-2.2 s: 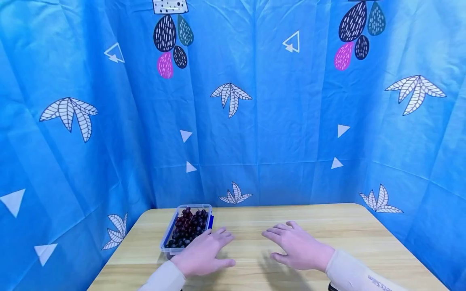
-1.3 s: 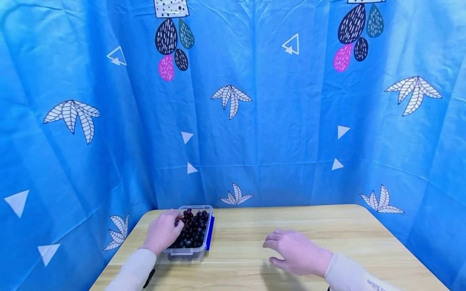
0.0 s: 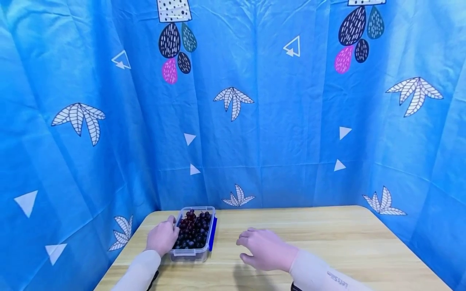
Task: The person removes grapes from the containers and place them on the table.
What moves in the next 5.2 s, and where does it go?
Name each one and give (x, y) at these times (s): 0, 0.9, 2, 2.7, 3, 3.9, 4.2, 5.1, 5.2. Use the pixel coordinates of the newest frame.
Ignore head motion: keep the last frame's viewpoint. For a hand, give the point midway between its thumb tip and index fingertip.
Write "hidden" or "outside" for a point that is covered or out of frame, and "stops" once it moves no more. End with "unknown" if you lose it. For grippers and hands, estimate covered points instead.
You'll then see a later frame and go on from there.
clear plastic container with blue clips: (193, 234) (193, 233) (196, 235) (203, 239) (206, 242) (219, 248) (222, 251) (229, 253) (229, 254)
bunch of black grapes: (191, 238) (191, 238) (193, 239) (201, 244) (205, 247) (218, 255) (222, 258) (228, 261) (228, 261)
left hand: (172, 227) (172, 228) (175, 227) (181, 232) (185, 233) (196, 239) (199, 241) (204, 243) (205, 243)
right hand: (236, 252) (204, 232) (207, 227) (215, 232) (219, 234) (231, 241) (235, 243) (241, 246) (241, 245)

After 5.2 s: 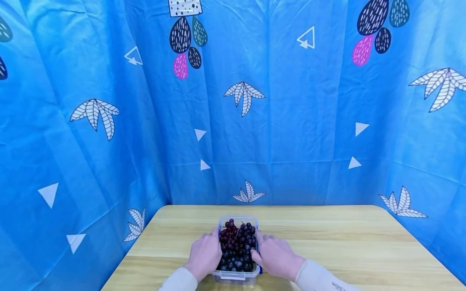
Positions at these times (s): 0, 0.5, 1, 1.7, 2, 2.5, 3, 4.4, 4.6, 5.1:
right hand: (250, 242) (249, 242) (250, 242) (251, 243) (251, 243) (251, 244) (251, 244) (223, 247) (218, 251) (220, 260)

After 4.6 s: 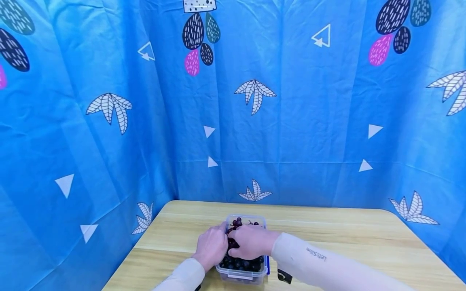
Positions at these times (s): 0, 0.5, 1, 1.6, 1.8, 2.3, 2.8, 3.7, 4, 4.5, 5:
right hand: (224, 248) (227, 256) (228, 262) (227, 262) (226, 261) (232, 260) (229, 260) (232, 258) (232, 259) (230, 255) (227, 251)

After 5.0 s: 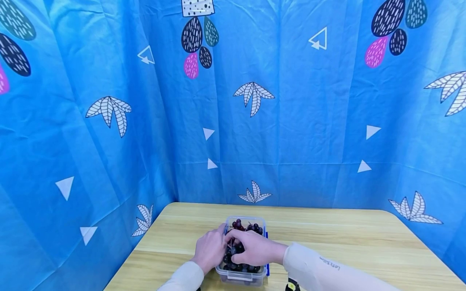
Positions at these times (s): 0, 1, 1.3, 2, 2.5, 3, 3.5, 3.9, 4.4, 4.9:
bunch of black grapes: (241, 259) (242, 254) (243, 251) (248, 246) (252, 239) (260, 235) (273, 233) (280, 238) (283, 250) (282, 259)
right hand: (225, 252) (230, 245) (230, 241) (233, 233) (240, 223) (252, 216) (263, 217) (269, 223) (272, 234) (272, 240)

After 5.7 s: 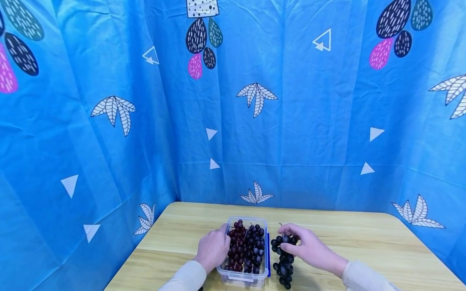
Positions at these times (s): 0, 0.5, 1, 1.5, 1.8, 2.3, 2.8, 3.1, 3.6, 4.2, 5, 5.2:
right hand: (276, 239) (275, 236) (274, 234) (273, 233) (275, 235) (275, 234) (279, 234) (280, 235) (285, 236) (285, 240) stops

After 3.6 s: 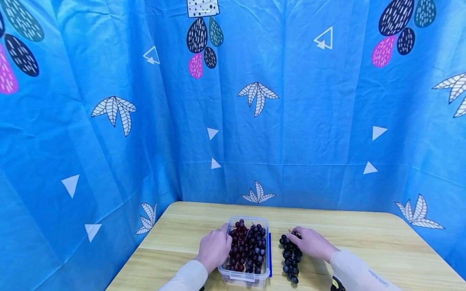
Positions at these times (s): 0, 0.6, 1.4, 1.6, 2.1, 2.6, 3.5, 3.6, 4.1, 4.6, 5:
right hand: (286, 236) (286, 240) (287, 241) stops

